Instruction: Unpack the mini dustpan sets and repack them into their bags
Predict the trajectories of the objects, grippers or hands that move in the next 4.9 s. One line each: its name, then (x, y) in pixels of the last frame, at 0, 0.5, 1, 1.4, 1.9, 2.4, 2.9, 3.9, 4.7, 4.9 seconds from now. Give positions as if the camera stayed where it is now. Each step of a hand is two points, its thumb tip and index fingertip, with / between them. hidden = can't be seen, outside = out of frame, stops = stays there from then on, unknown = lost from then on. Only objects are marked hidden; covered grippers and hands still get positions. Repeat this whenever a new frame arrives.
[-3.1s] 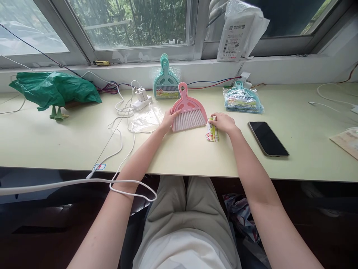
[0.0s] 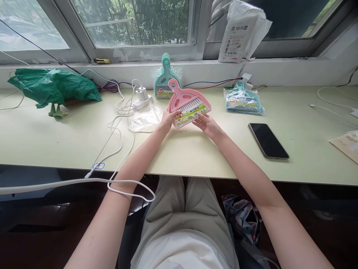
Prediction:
pink dustpan and brush set: (187, 105) (189, 106) (189, 105) (190, 105) (190, 106) (190, 105) (191, 105) (193, 105) (190, 111) (190, 111)
clear plastic bag: (147, 117) (147, 117) (147, 117) (147, 117) (147, 117) (147, 117) (147, 117) (147, 117) (146, 115) (151, 108)
left hand: (183, 110)/(180, 103) (186, 112)/(183, 104) (186, 111)/(182, 104) (187, 112)/(183, 106) (187, 111)/(184, 106) (187, 112)/(184, 105) (187, 112)/(184, 105) (173, 100)/(179, 103) (161, 119)/(163, 115) (163, 120)/(167, 115)

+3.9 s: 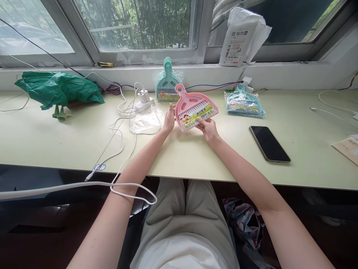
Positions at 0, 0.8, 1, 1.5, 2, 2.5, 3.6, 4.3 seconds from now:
pink dustpan and brush set: (194, 108) (191, 113) (191, 114) (187, 119) (187, 119) (192, 110) (198, 104) (203, 102)
colorful paper label card: (197, 116) (195, 120) (195, 120) (191, 124) (191, 124) (195, 118) (201, 114) (205, 111)
clear plastic bag: (148, 120) (147, 117) (153, 110) (158, 104) (160, 95) (188, 92) (197, 97) (203, 102)
left hand: (174, 103)/(180, 105) (162, 121)/(165, 117) (164, 122)/(169, 117) (162, 114)/(167, 115) (167, 110)/(173, 104) (176, 104)/(168, 95) (192, 117)/(193, 112) (196, 118)/(200, 117)
right hand: (197, 118)/(198, 116) (195, 120)/(196, 119) (196, 121)/(196, 119) (192, 124)/(192, 122) (192, 124)/(192, 122) (195, 119)/(196, 118) (201, 115)/(202, 113) (204, 113)/(206, 111)

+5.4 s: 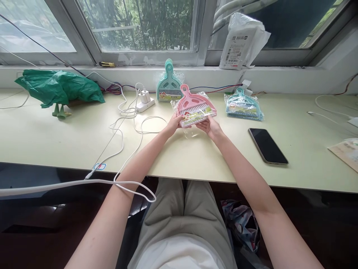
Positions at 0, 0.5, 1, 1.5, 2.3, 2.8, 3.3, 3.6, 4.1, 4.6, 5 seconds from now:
pink dustpan and brush set: (195, 108) (186, 107) (190, 111) (192, 109) (195, 109) (195, 108) (196, 109) (216, 99) (250, 106) (246, 101) (242, 101)
colorful paper label card: (197, 116) (188, 113) (191, 118) (192, 117) (195, 118) (195, 118) (196, 118) (216, 109) (248, 114) (245, 108) (241, 107)
clear plastic bag: (196, 111) (186, 109) (190, 113) (192, 112) (195, 112) (195, 111) (196, 111) (216, 101) (250, 109) (246, 104) (242, 103)
left hand: (186, 117)/(187, 112) (176, 114)/(176, 111) (181, 117)/(181, 115) (182, 118)/(182, 115) (181, 110)/(189, 116) (186, 118)/(185, 114) (184, 112)/(188, 115) (180, 108)/(186, 114) (183, 112)/(188, 119) (185, 115)/(187, 120) (186, 116)/(188, 120)
right hand: (207, 112)/(201, 116) (212, 116)/(208, 107) (205, 115)/(204, 116) (206, 115)/(206, 115) (206, 118)/(207, 111) (207, 116)/(209, 109) (203, 119)/(211, 111) (225, 112)/(234, 103) (256, 118)/(264, 110) (255, 111)/(264, 106) (251, 108)/(258, 107)

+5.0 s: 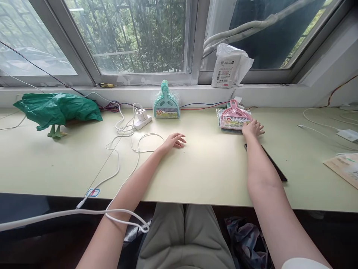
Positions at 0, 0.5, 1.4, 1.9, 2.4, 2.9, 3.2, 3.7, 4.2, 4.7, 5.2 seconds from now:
teal mini dustpan: (166, 106) (166, 106) (166, 109) (172, 126) (179, 135) (181, 133) (183, 133) (189, 130) (195, 134) (192, 139) (190, 144)
teal mini brush with blue bristles: (166, 107) (166, 107) (166, 110) (172, 126) (179, 134) (181, 132) (183, 132) (189, 130) (196, 132) (193, 137) (191, 142)
colorful paper label card: (167, 114) (167, 114) (166, 118) (173, 135) (180, 143) (182, 141) (184, 141) (193, 141) (201, 139) (198, 142) (198, 145)
clear plastic bag: (167, 108) (167, 108) (167, 111) (172, 129) (179, 137) (181, 136) (183, 137) (190, 132) (196, 131) (192, 132) (187, 136)
left hand: (183, 134)/(185, 137) (171, 131)/(173, 132) (162, 129)/(161, 126) (164, 127)/(163, 123) (175, 131)/(175, 131) (174, 129)/(175, 129) (176, 129)/(176, 128) (179, 134)/(180, 127) (183, 138)/(186, 140) (172, 126)/(177, 131) (174, 127)/(175, 129)
right hand: (245, 124)/(252, 122) (218, 110)/(218, 106) (180, 122)/(178, 120) (189, 135)/(185, 133) (197, 149)/(188, 144) (193, 150)/(187, 144) (191, 151)/(186, 151) (196, 142)/(197, 138) (202, 138)/(209, 134) (198, 142)/(204, 135) (199, 145)/(200, 137)

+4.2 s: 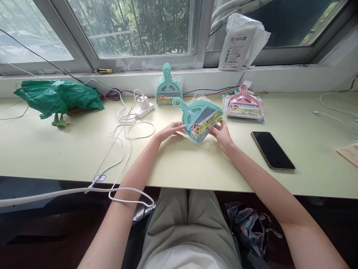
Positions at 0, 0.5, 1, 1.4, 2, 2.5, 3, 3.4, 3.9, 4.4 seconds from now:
teal mini dustpan: (200, 120) (197, 125) (194, 130) (193, 130) (197, 126) (197, 127) (200, 124) (189, 127) (190, 130) (192, 132)
teal mini brush with blue bristles: (200, 118) (197, 123) (195, 128) (193, 129) (197, 123) (197, 125) (200, 121) (188, 126) (189, 128) (191, 131)
colorful paper label card: (206, 126) (203, 129) (201, 132) (199, 133) (205, 128) (204, 130) (207, 126) (224, 123) (227, 128) (235, 137)
clear plastic bag: (200, 117) (196, 119) (191, 123) (187, 123) (138, 100) (133, 111) (128, 120) stops
left hand: (186, 125)/(190, 128) (175, 113)/(180, 118) (177, 114)/(178, 116) (178, 117)/(177, 119) (133, 110)/(135, 110) (149, 109)/(148, 101) (188, 123)/(186, 118) (177, 114)/(181, 120) (179, 116)/(183, 122) (184, 119)/(187, 125)
right hand: (207, 125)/(214, 121) (202, 129)/(208, 123) (203, 132)/(204, 125) (202, 133)/(203, 125) (206, 129)/(210, 123) (205, 130)/(209, 125) (207, 126)/(211, 123) (220, 117)/(221, 119) (230, 126)/(234, 119) (207, 124)/(205, 123)

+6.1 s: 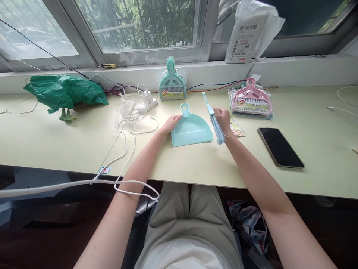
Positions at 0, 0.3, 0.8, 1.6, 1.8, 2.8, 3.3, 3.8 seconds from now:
teal mini dustpan: (191, 130) (184, 131) (180, 131) (179, 131) (179, 131) (183, 130) (193, 134) (206, 134)
teal mini brush with blue bristles: hidden (213, 129) (213, 129) (214, 129) (214, 129) (214, 128) (205, 133) (208, 131)
left hand: (182, 115)/(184, 122) (177, 117)/(178, 122) (173, 114)/(174, 119) (166, 113)/(169, 117) (169, 113)/(170, 118) (173, 120)/(172, 122) (187, 119)/(183, 128) (190, 128)/(193, 126)

